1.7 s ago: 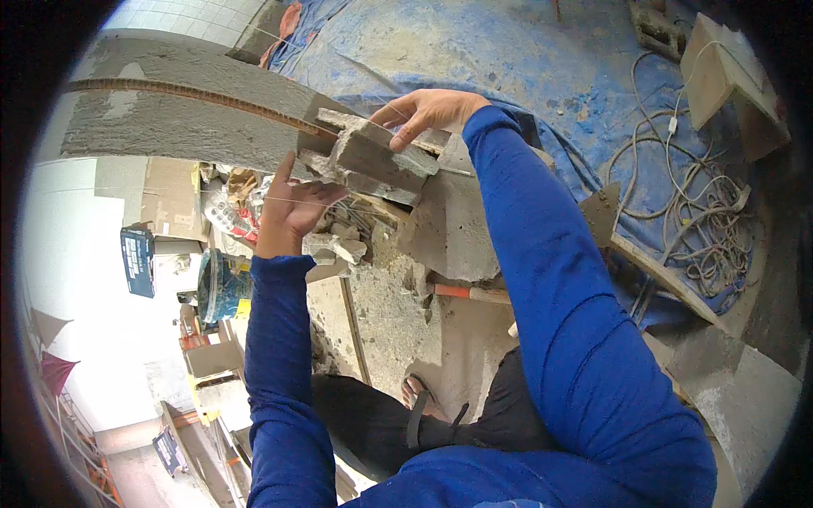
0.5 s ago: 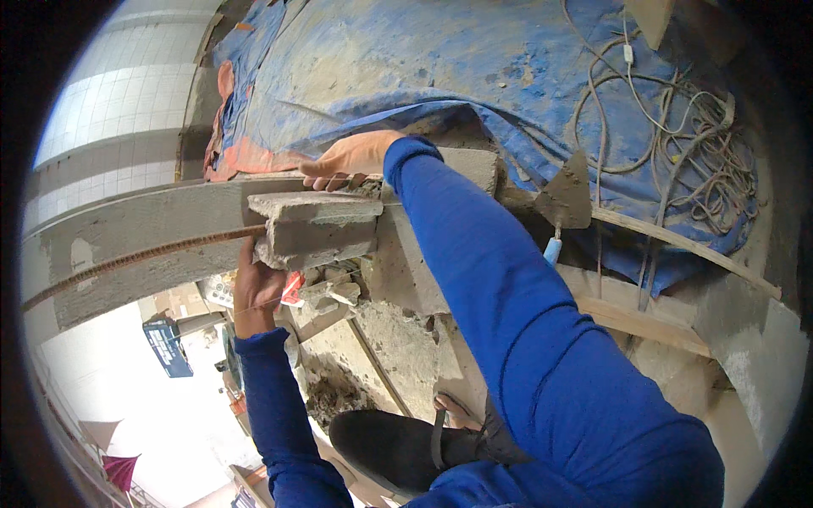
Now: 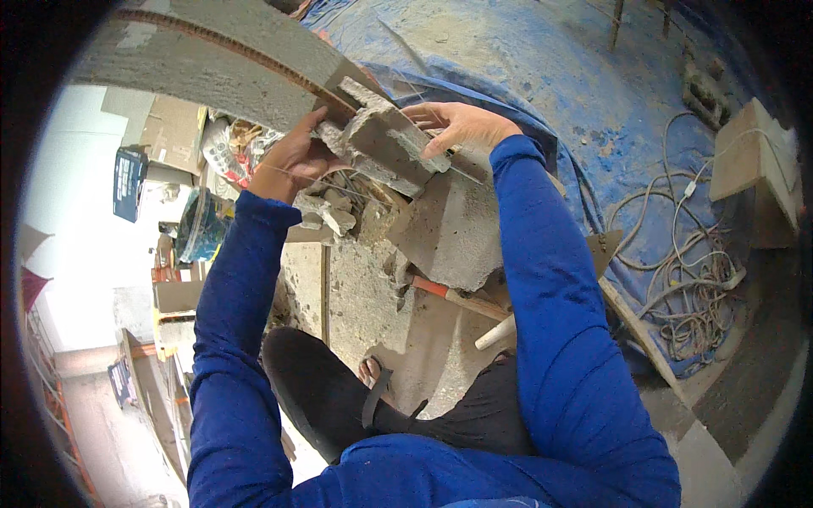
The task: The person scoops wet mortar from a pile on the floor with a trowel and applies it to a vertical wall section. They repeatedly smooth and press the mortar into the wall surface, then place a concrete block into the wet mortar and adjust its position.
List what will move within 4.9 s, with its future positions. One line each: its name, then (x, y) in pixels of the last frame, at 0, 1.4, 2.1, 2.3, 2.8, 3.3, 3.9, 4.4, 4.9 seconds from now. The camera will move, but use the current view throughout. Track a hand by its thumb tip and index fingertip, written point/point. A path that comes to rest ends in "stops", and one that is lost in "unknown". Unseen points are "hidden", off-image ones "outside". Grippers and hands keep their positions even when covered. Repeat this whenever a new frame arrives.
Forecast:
left hand: (326, 108)/(348, 112) (285, 178)/(310, 189) (278, 244)/(300, 243) (277, 250)/(297, 246) (291, 254)/(303, 249) (308, 261)/(311, 246) (378, 388)/(383, 355) (322, 389)/(319, 373) (273, 233)/(291, 231)
right hand: (424, 156)/(399, 114) (483, 150)/(488, 138) (486, 172)/(484, 158) (483, 171)/(483, 156) (487, 163)/(491, 147) (516, 87)/(520, 81) unknown

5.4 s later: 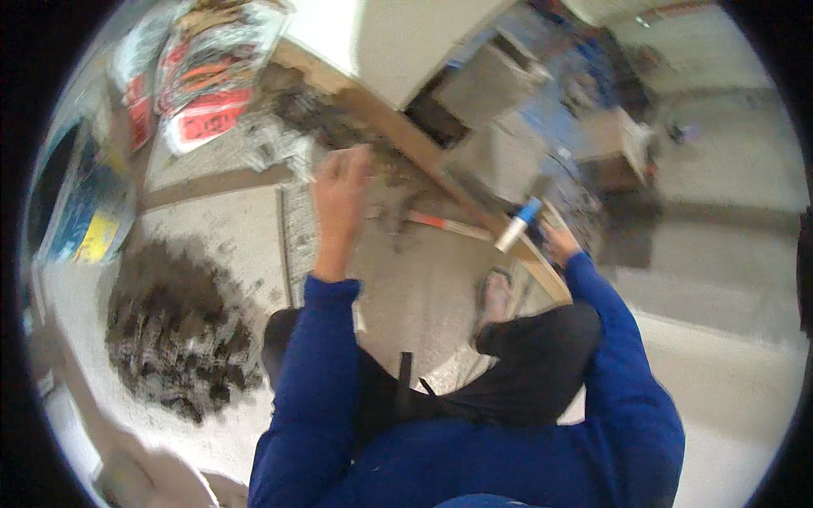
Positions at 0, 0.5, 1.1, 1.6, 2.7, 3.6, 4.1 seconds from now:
trowel with blue and white handle: (531, 210) (577, 211) (267, 293) (187, 318) (250, 289) stops
blue paint bucket with yellow label: (79, 197) (79, 197) (79, 197) (79, 197) (79, 197) (54, 232) (55, 226)
left hand: (360, 154)/(361, 151) (321, 158)/(320, 163) (185, 209)/(192, 218) (149, 257)/(161, 257) (98, 213)/(91, 220) (95, 248)/(81, 256) (80, 223)/(65, 228)
right hand: (539, 220)/(539, 224) (553, 210)/(562, 209) (289, 289)/(287, 276) (226, 318)/(216, 305) (256, 271)/(247, 263) (97, 212)/(78, 217) (85, 204)/(83, 200)

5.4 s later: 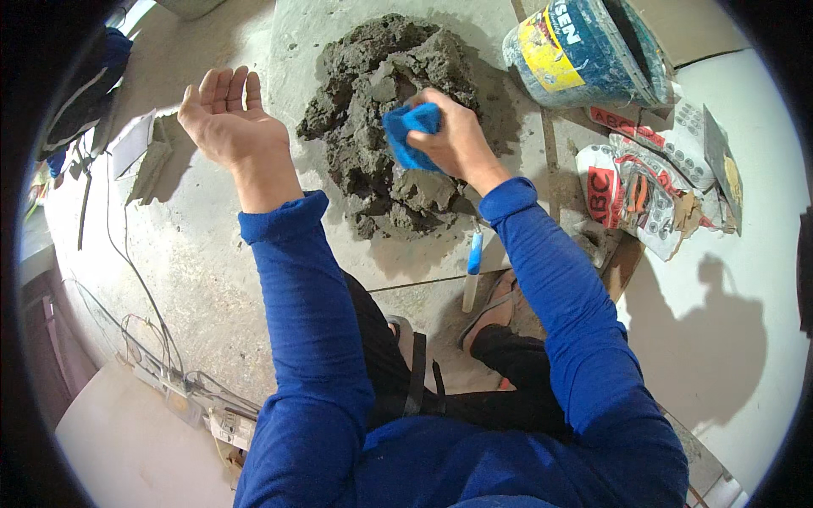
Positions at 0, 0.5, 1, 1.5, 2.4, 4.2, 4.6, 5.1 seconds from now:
trowel with blue and white handle: (478, 236) (478, 236) (478, 236) (478, 236) (478, 229) (465, 192) (531, 150) (504, 219)
blue sponge: (410, 135) (594, 55) (391, 78) (438, 68) hidden hidden hidden hidden
left hand: (185, 97)/(215, 74) (206, 87)/(236, 67) (183, 106)/(211, 86) (218, 85)/(250, 66) (246, 69)/(281, 57) (617, 378)/(621, 350) (637, 363)/(635, 337) (633, 346)/(627, 322)
right hand: (406, 131)/(414, 109) (589, 45)/(609, 33) (388, 75)/(400, 53) (432, 59)/(445, 42) (469, 262)/(481, 263) (461, 238)/(467, 241) (539, 185)/(541, 168) (497, 265)/(503, 257)

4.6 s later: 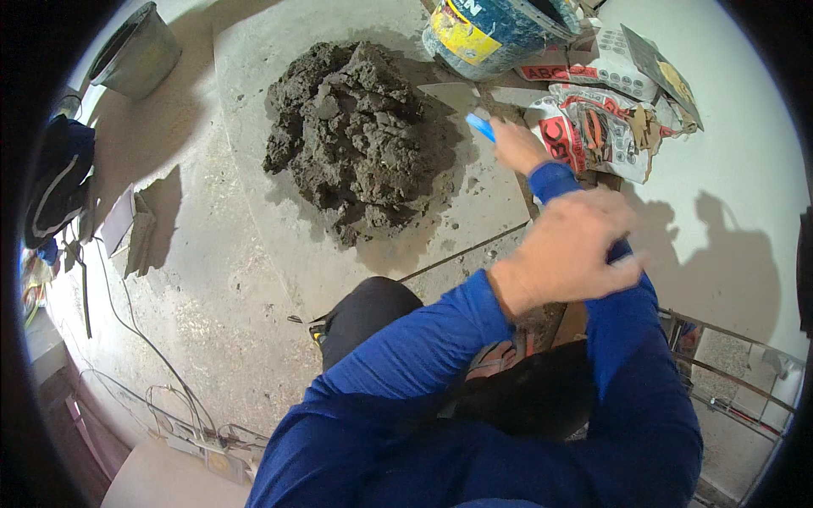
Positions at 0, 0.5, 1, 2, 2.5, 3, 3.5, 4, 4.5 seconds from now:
trowel with blue and white handle: (473, 119) (474, 190) (424, 196) (390, 274) (351, 174) (433, 165) (399, 187) (417, 136) (436, 143)
left hand: (634, 257)/(621, 233) (625, 247)/(611, 229) (629, 218)/(603, 206) (616, 241)/(595, 220) (618, 234)/(597, 215) (607, 225)/(588, 209) (610, 203)/(592, 189) (623, 191)/(605, 178) (622, 198)/(605, 185)
right hand: (493, 149)/(490, 134) (481, 237)/(485, 228) (437, 236)/(448, 223) (399, 283)/(402, 287) (361, 220)/(366, 216) (439, 204)/(449, 191) (411, 214)/(421, 202) (440, 152)/(440, 143) (462, 168)/(458, 155)

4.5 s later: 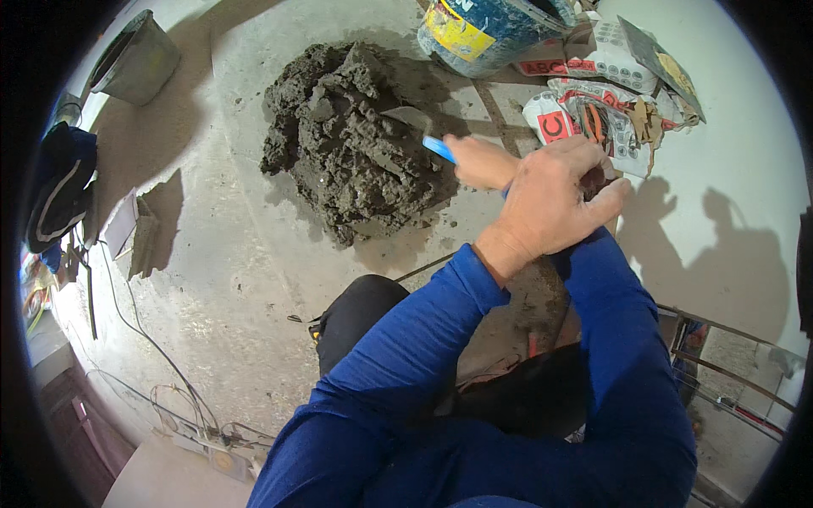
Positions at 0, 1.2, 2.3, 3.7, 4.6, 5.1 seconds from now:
trowel with blue and white handle: (428, 141) (484, 197) (425, 183) (690, 393) (709, 382) (600, 285)
left hand: (617, 191)/(599, 178) (335, 39)/(372, 25) (172, 131)/(217, 88) (424, 92)/(435, 105) (463, 128)/(460, 138) (565, 202)/(568, 199)
right hand: (459, 165)/(455, 152) (476, 216)/(481, 210) (433, 209)/(440, 214) (679, 419)/(671, 416) (710, 404)/(699, 391) (595, 323)/(600, 299)

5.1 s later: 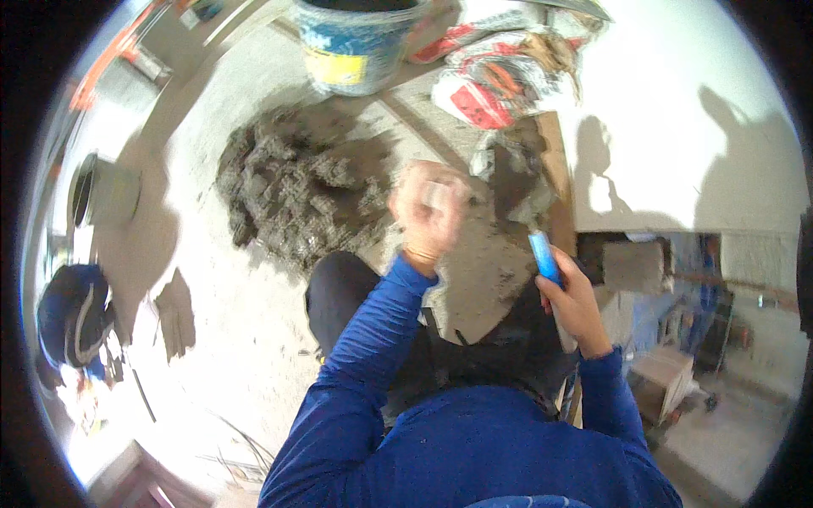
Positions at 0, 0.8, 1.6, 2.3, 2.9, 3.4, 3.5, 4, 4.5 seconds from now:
trowel with blue and white handle: (537, 239) (363, 203) (362, 201) (299, 144) (289, 171) (338, 177) (352, 160) (379, 180) (395, 187)
left hand: (443, 184)/(447, 180) (414, 185)/(407, 185) (389, 199)/(381, 200) (310, 260)/(324, 241) (319, 232)/(341, 220) (380, 206)/(383, 202) (394, 203)/(397, 201) (425, 211)/(421, 207) (462, 217)/(460, 215)
right hand: (543, 278)/(545, 252) (386, 204)/(381, 187) (366, 219)/(372, 208) (316, 144)/(313, 137) (298, 187)/(306, 185) (389, 193)/(368, 179) (390, 186)/(374, 178) (386, 197)/(384, 191) (402, 191)/(403, 189)

